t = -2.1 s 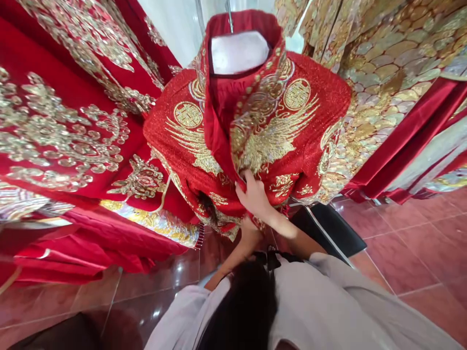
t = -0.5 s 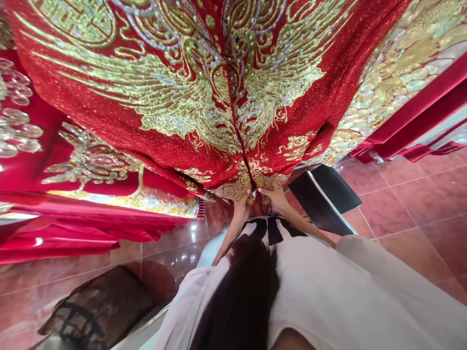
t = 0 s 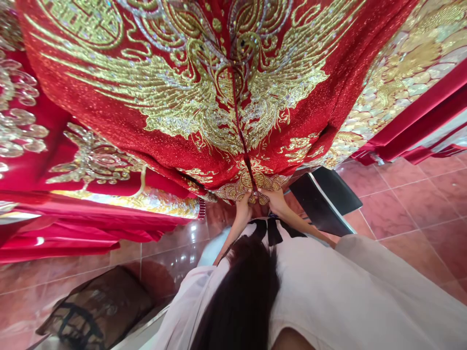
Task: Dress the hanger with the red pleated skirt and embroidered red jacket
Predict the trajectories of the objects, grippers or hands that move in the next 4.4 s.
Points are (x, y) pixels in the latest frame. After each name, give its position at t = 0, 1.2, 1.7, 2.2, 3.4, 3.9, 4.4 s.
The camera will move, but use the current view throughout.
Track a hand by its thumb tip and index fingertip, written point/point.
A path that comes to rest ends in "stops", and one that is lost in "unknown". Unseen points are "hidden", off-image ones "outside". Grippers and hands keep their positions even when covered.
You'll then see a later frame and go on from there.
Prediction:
red jacket with gold embroidery: (235, 97) (235, 100) (236, 100) (236, 98) (245, 94) (237, 91) (230, 90)
left hand: (250, 187)/(252, 189) (248, 185)/(247, 183) (251, 185)/(245, 181) (250, 184)/(246, 181) (253, 188)/(249, 189) (252, 182)/(248, 182) (231, 205)/(236, 186)
right hand: (258, 189)/(263, 182) (256, 189)/(261, 181) (255, 190)/(260, 181) (251, 185)/(254, 180) (250, 175)/(252, 178) (242, 94)/(237, 99) outside

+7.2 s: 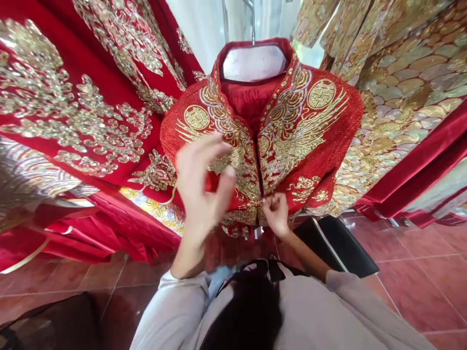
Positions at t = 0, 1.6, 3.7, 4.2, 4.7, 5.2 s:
red jacket with gold embroidery: (259, 151) hidden hidden (323, 261) stops
red pleated skirt: hidden hidden (245, 152) (254, 153) (256, 153) (254, 156)

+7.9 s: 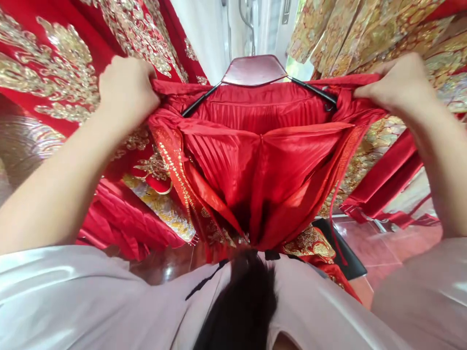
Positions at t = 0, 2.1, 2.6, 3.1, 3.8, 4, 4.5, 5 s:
red pleated skirt: (255, 165) hidden (256, 180) (264, 175) (264, 167) (263, 165) (253, 168) (245, 167)

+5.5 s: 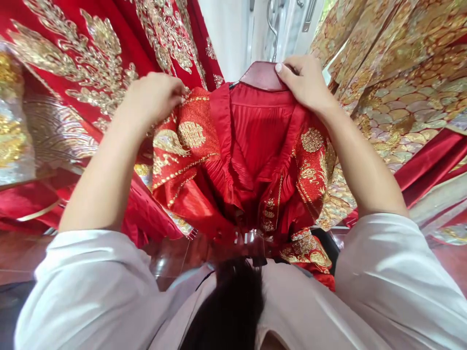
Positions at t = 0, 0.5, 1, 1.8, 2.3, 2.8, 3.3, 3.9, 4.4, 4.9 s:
red pleated skirt: (244, 170) (258, 168) (258, 165) (260, 167) (253, 161) (249, 158) (254, 162) stops
left hand: (182, 96)/(184, 97) (233, 82)/(209, 97) (230, 82)/(229, 106) (222, 96)/(218, 104) (222, 65)/(199, 83) (223, 66)/(221, 76) (224, 90)/(206, 98) (221, 82)/(198, 98) (210, 105)/(200, 117) (235, 73)/(219, 88)
right hand: (279, 62)/(293, 82) (312, 88)/(314, 106) (302, 83)/(308, 100) (320, 85)/(316, 96) (320, 78)/(323, 100) unknown

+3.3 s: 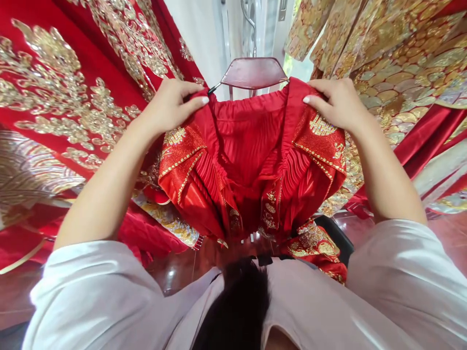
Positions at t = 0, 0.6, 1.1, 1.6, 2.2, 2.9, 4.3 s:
left hand: (205, 94)/(188, 104) (201, 85)/(179, 106) (193, 113)/(184, 126) (215, 74)/(200, 92) (189, 110)/(174, 121) (249, 182)/(245, 190) (254, 224)/(249, 227)
right hand: (302, 97)/(307, 106) (316, 103)/(308, 97) (315, 103)/(309, 98) (302, 95)/(301, 101) (284, 163)/(296, 162) (268, 180)/(276, 186) (251, 225)/(256, 231)

